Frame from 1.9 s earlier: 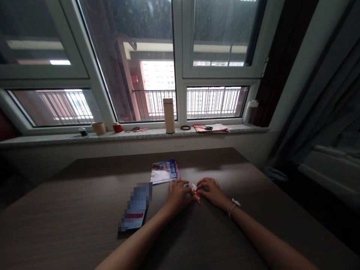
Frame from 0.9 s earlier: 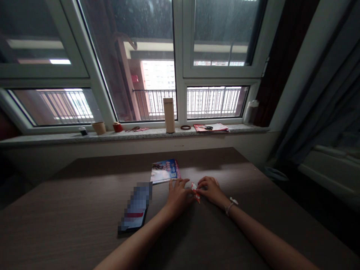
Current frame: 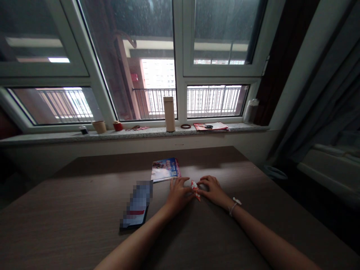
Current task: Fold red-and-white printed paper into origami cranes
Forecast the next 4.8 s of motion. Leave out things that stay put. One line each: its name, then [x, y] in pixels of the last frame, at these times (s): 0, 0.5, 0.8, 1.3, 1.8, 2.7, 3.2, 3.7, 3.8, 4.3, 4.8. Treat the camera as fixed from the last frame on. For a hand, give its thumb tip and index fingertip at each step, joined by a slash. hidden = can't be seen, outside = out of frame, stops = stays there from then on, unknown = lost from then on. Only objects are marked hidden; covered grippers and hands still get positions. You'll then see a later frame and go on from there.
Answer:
red-and-white folded paper crane: [195, 190] [196, 189] [195, 188] [195, 187] [195, 186] [194, 184] [194, 183] [195, 185] [196, 186] stops
left hand: [194, 195]/[195, 192] [193, 193]/[192, 188] [194, 189]/[193, 186] [194, 188]/[194, 188] [193, 186]/[193, 186] [191, 186]/[191, 185] [189, 185]/[188, 179] [189, 188]/[191, 185] [190, 188]/[191, 185] [192, 190]/[191, 188] [193, 190]/[193, 182]

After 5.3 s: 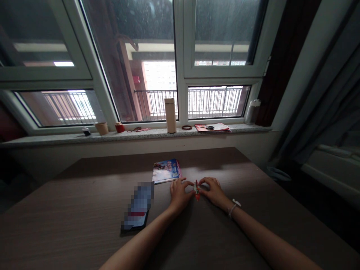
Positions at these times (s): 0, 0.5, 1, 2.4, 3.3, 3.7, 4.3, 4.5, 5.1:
right hand: [199, 190]/[199, 185] [199, 190]/[199, 190] stops

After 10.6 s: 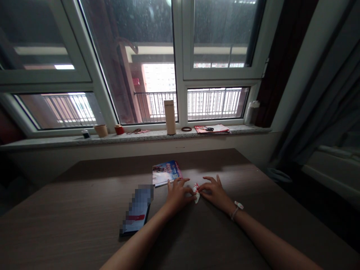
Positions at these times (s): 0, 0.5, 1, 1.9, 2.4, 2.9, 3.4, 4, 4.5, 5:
right hand: [201, 193]/[198, 192] [201, 193]/[197, 194] [202, 194]/[198, 194] [201, 192]/[199, 193] [201, 192]/[199, 193] [201, 192]/[199, 193] [201, 191]/[199, 192] [200, 192]/[199, 192] [198, 194]/[199, 187] [198, 195]/[199, 184]

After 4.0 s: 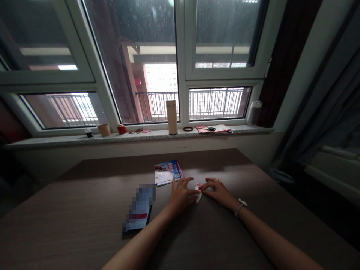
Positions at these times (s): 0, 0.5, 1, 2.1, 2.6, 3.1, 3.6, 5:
left hand: [195, 198]/[200, 193] [195, 198]/[195, 193] [196, 194]/[195, 192] [197, 191]/[197, 191] stops
right hand: [202, 192]/[201, 192] [199, 193]/[200, 187] [200, 195]/[201, 184] [201, 188]/[201, 189] [201, 189]/[200, 190] [201, 189]/[201, 189] [200, 190]/[200, 191] [203, 188]/[201, 186]

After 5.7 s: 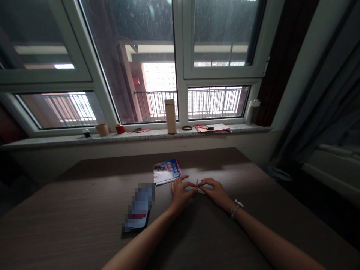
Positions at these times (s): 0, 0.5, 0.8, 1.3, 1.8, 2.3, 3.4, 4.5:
red-and-white folded paper crane: [199, 189] [199, 189] [200, 190] [199, 190] [199, 191] [199, 192] [200, 193] [201, 198]

